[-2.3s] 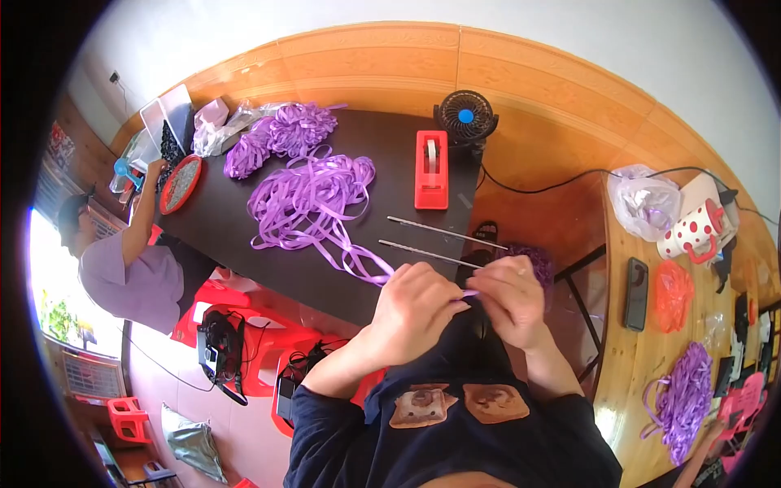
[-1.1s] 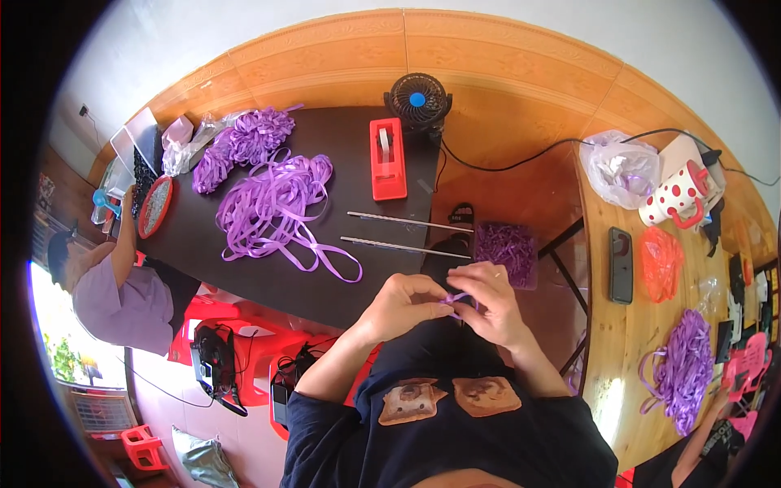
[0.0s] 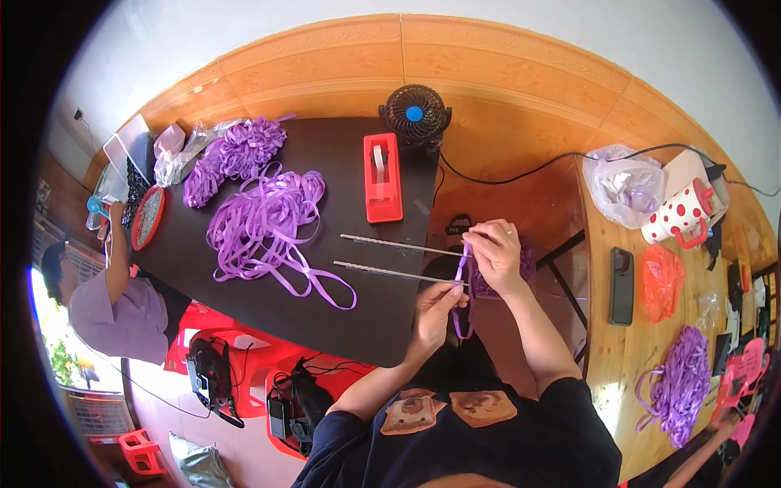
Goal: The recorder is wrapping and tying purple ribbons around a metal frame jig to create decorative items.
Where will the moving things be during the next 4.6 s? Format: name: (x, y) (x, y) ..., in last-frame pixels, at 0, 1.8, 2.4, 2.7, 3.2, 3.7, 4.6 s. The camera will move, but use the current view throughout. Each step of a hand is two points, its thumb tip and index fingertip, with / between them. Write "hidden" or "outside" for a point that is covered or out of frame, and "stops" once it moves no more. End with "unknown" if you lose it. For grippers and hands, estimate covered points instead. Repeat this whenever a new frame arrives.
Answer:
purple ribbon loop: (460, 271) (445, 308) (444, 313) (442, 316) (443, 318) (447, 302) (451, 244)
left hand: (456, 290)/(461, 284) (440, 354)/(442, 352) (437, 368)/(439, 365) (438, 367)/(435, 360) (439, 363)/(438, 358) (441, 370)/(438, 370) (454, 312)/(459, 298)
right hand: (474, 244)/(470, 238) (442, 357)/(439, 363) (436, 385)/(435, 384) (433, 399)/(436, 400) (439, 395)/(439, 394) (450, 335)/(444, 323) (460, 218)/(454, 222)

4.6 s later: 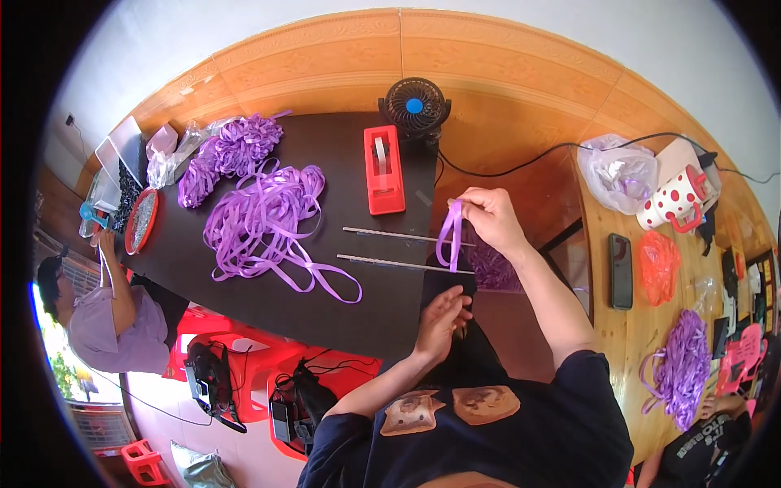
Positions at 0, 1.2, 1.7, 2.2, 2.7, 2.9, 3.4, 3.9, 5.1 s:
purple ribbon loop: (453, 234) (451, 258) (447, 280) (449, 283) (450, 282) (451, 284) (456, 253) (453, 255) (448, 260)
left hand: (458, 303)/(461, 289) (456, 265)/(463, 264) (444, 319)/(454, 317) (447, 340)/(452, 342) (445, 346)/(447, 350) (447, 351)/(449, 348) (456, 291)/(457, 279) (449, 258)/(440, 240) (425, 264)/(454, 266)
right hand: (461, 208)/(455, 213) (462, 271)/(459, 280) (449, 301)/(447, 306) (446, 301)/(440, 307) (452, 334)/(447, 324) (450, 333)/(446, 326) (467, 228)/(471, 228) (449, 240)/(447, 241) (478, 281)/(473, 283)

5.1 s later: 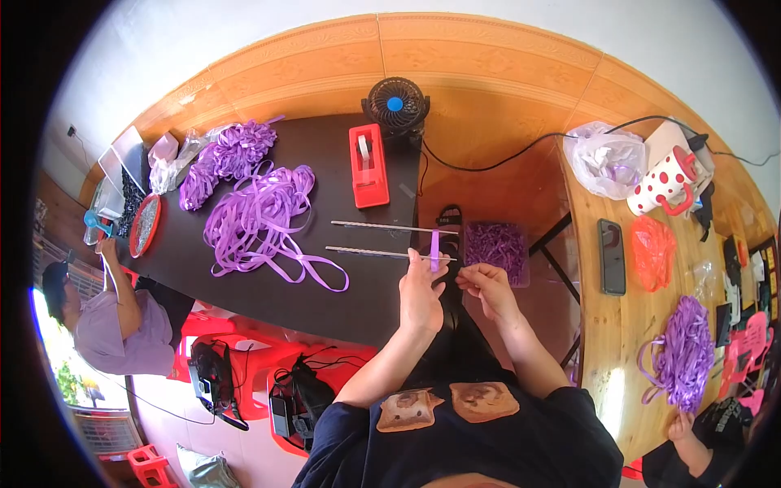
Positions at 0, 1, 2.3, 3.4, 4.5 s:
right hand: (466, 271)/(462, 273) (437, 270)/(434, 277) (370, 191)/(372, 198) (444, 250)/(450, 249) (438, 254)/(449, 253)

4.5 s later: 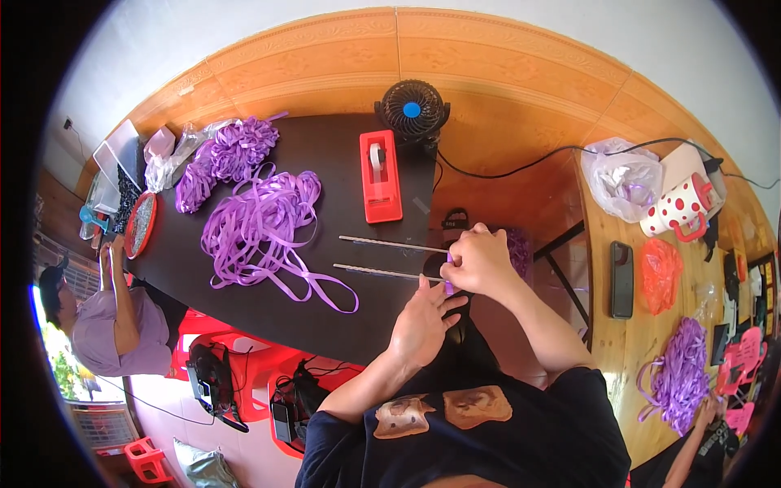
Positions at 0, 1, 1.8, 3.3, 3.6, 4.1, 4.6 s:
right hand: (452, 273)/(463, 272) (459, 269)/(452, 273) (465, 262)/(454, 236) (456, 261)/(439, 231) (473, 260)/(442, 231) (453, 266)/(441, 235) (450, 271)/(436, 243)

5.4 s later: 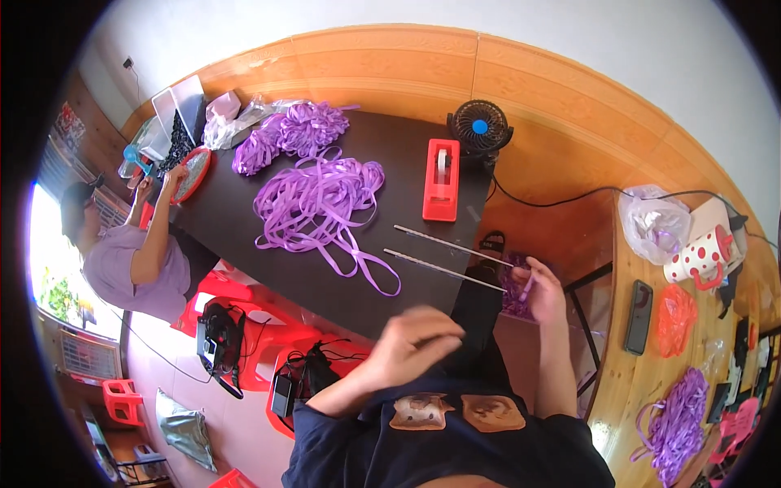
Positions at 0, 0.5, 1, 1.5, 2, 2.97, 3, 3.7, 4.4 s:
purple ribbon loop: (358, 255) (422, 316) (527, 359) (495, 314) (505, 336) (491, 274) (490, 273) (486, 305) (473, 324)
left hand: (455, 345)/(458, 335) (479, 361)/(482, 353) (465, 364)/(474, 363) (485, 332)/(491, 329) (491, 345)/(501, 347) (483, 293)/(491, 289) (481, 292)/(489, 287) (483, 342)/(489, 343) (458, 379)/(468, 378)
right hand: (533, 274)/(529, 261) (480, 357)/(460, 328) (622, 303)/(600, 296) (526, 333)/(528, 306) (521, 333)/(516, 320) (508, 254)/(502, 242) (507, 253)/(500, 242) (479, 311)/(480, 306) (451, 388)/(444, 395)

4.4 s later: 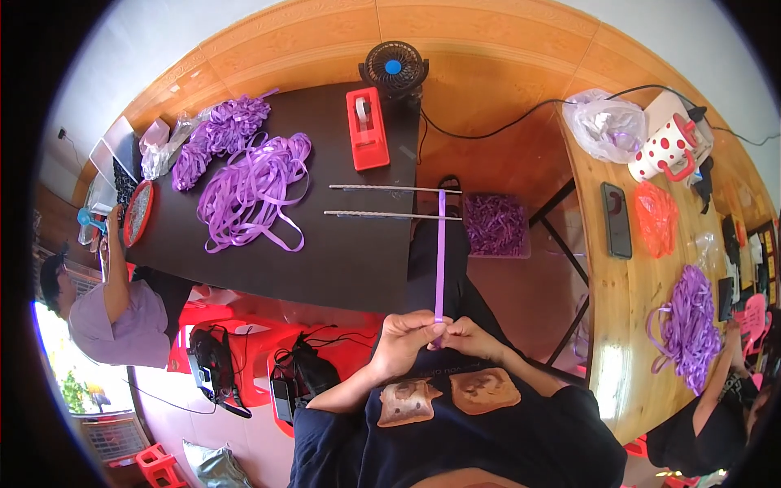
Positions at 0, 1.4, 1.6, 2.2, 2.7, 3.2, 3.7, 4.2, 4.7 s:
purple ribbon loop: (441, 268) (438, 269) (438, 259) (440, 251) (431, 200) (442, 191) (445, 216) (442, 236) (442, 240)
left hand: (437, 328)/(448, 324) (438, 303)/(440, 306) (440, 306)/(441, 311) (439, 309)/(439, 314) (441, 283)/(447, 268) (444, 221)/(436, 203) (446, 212)/(451, 210) (443, 258)/(452, 257) (441, 274)/(450, 278)
right hand: (438, 342)/(433, 350) (437, 359)/(433, 355) (461, 280)/(462, 269) (444, 283)/(438, 272) (452, 174)/(448, 174) (441, 181)/(435, 185) (446, 215)/(441, 226) (461, 271)/(453, 260) (446, 263)/(439, 266)

